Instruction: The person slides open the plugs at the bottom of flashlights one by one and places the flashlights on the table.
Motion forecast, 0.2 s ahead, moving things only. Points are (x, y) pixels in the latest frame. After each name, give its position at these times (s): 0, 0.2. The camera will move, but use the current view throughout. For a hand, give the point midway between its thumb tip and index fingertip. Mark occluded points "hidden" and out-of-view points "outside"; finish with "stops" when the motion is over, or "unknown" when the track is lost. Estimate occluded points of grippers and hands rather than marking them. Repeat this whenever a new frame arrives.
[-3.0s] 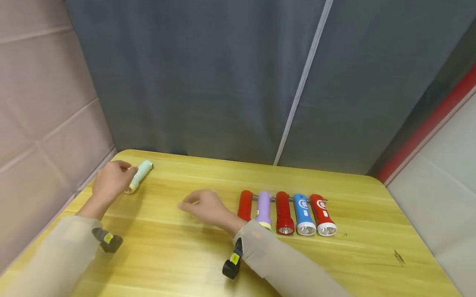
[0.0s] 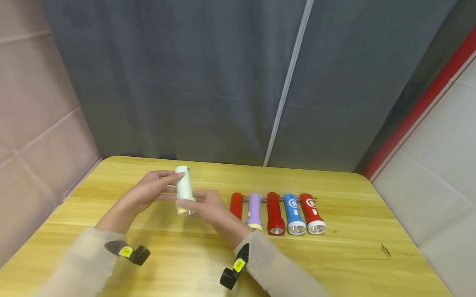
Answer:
right hand: (177, 202) (187, 202)

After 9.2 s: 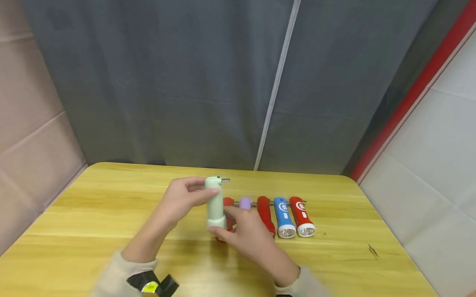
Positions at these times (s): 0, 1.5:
pale green flashlight: (216, 205) (201, 213)
left hand: (213, 186) (202, 204)
right hand: (212, 223) (193, 241)

